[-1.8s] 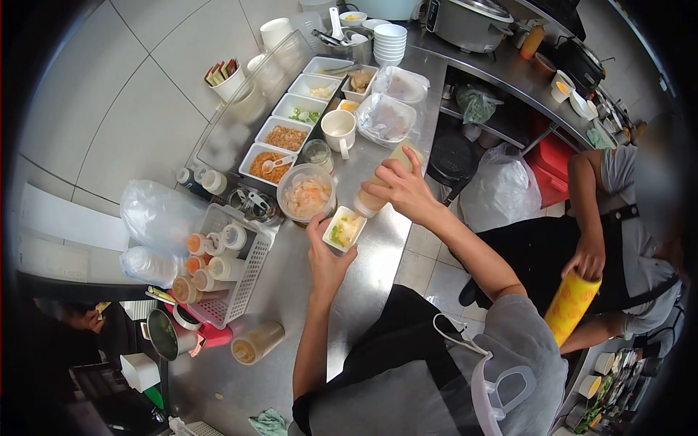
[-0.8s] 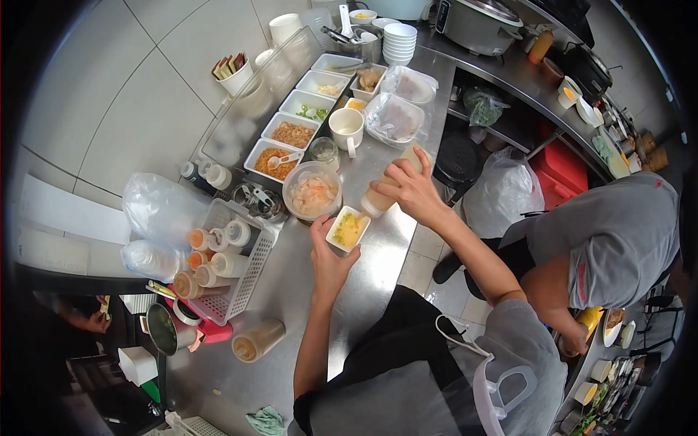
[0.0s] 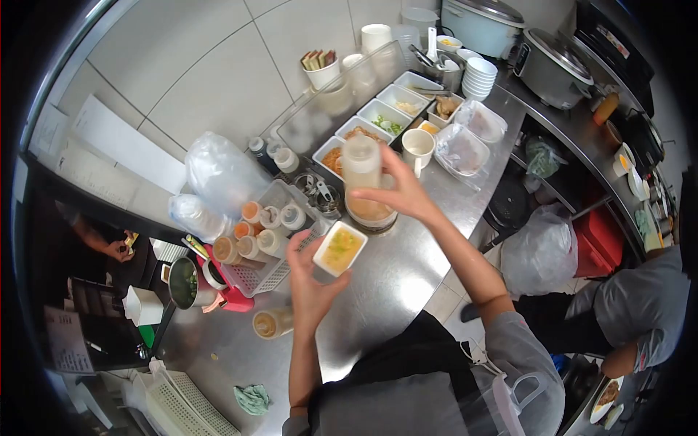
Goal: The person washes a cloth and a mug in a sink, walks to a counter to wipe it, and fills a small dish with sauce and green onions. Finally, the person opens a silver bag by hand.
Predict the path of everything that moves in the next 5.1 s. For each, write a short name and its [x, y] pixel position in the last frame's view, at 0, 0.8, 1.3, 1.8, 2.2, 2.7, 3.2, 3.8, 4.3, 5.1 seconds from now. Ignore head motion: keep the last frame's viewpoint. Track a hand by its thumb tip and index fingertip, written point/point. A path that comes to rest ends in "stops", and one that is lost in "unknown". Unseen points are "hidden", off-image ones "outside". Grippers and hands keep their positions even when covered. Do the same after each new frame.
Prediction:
small white square dish: [340, 249] [164, 302] [162, 296] [164, 288] stops
translucent squeeze bottle with white cap: [364, 180] [294, 218] stops
squeeze bottle with brown residue: [274, 323] [274, 323] [274, 323] [274, 323] [274, 323] [317, 302] [376, 287] [346, 319] [321, 360] [267, 314]
brown-stained bottle cap: [264, 324] [264, 324] [264, 324] [264, 324] [264, 324] [309, 301] [381, 270] [356, 316] [333, 389] [327, 275]
left hand: [347, 272]/[307, 234] [171, 306]/[147, 310] [166, 297]/[150, 306] [167, 292]/[149, 293] [231, 350]/[212, 334] [356, 309]/[311, 300] [411, 306]/[367, 283] [374, 344]/[336, 316] [323, 396]/[311, 364] [285, 326]/[251, 322]
right hand: [356, 197]/[361, 147] [284, 202]/[266, 175] [392, 185]/[396, 156] [417, 236]/[418, 218] [278, 348]/[251, 319] [322, 335]/[297, 302] [411, 300]/[358, 289] [380, 345]/[337, 330] [365, 376]/[349, 397] [265, 327]/[205, 300]

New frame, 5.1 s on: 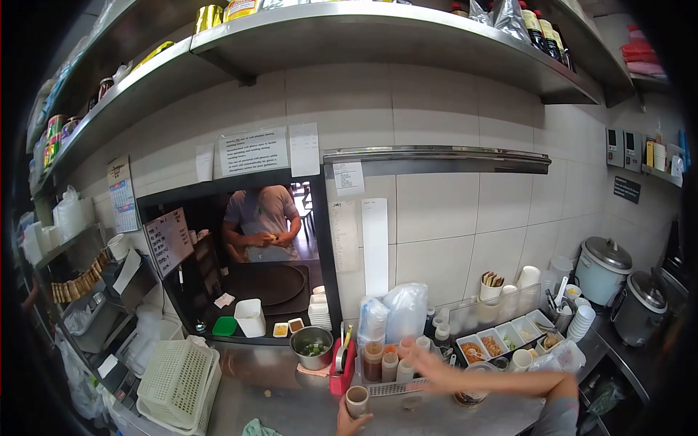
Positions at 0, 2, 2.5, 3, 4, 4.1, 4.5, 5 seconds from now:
silver foil bag with yellow label: [508, 21] hidden hidden [436, 382] [464, 430] [464, 433] outside outside

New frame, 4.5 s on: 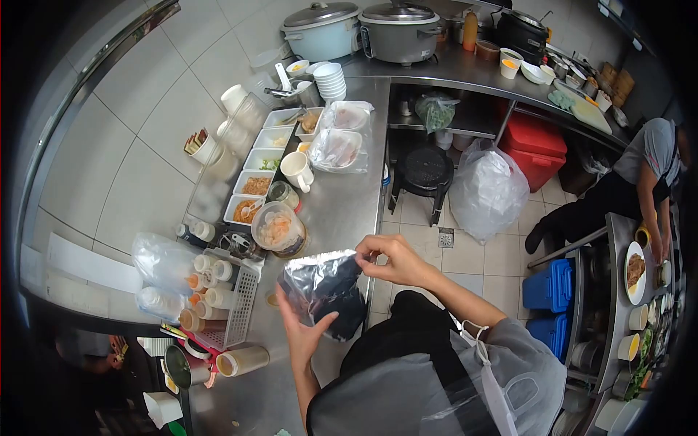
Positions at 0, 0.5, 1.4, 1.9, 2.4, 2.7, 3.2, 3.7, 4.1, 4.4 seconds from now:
silver foil bag with yellow label: [325, 292] [344, 304] [347, 297] [341, 266] stops
left hand: [324, 304]/[298, 286] [339, 279]/[328, 274] [334, 281]/[330, 281] [348, 306]/[344, 311] [360, 310]/[356, 313] [366, 312]/[362, 314] [366, 310]/[365, 304] stops
right hand: [363, 266]/[361, 257] [362, 279]/[363, 270] [369, 276]/[369, 269] [373, 298]/[372, 291] [381, 304]/[373, 290] [383, 298]/[379, 294] [384, 305]/[376, 296] [379, 306]/[377, 298] stops

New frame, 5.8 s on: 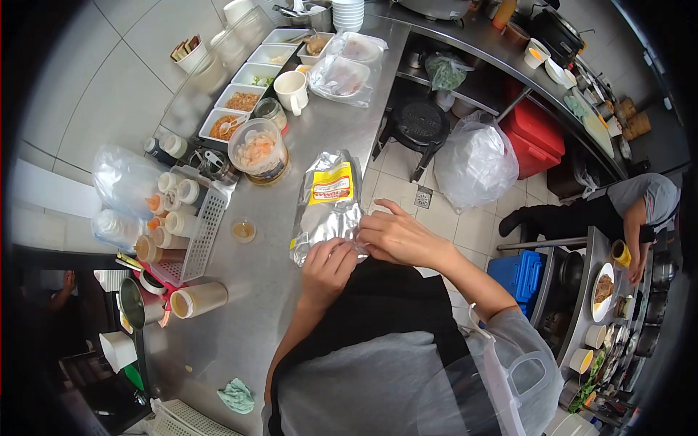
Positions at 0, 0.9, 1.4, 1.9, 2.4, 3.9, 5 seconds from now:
silver foil bag with yellow label: [328, 206] [325, 205] [324, 202] [323, 202] [320, 201] [330, 216] [335, 221]
left hand: [354, 259]/[352, 251] [349, 256]/[348, 252] [350, 254]/[348, 253] [343, 250]/[342, 253] [336, 243]/[337, 238] [313, 251]/[315, 248] [331, 253]/[325, 247]
right hand: [371, 250]/[369, 242] [366, 252]/[361, 242] [365, 246]/[367, 241] [368, 250]/[364, 244] [362, 238]/[362, 227] [368, 240]/[366, 231] [351, 245]/[356, 230]

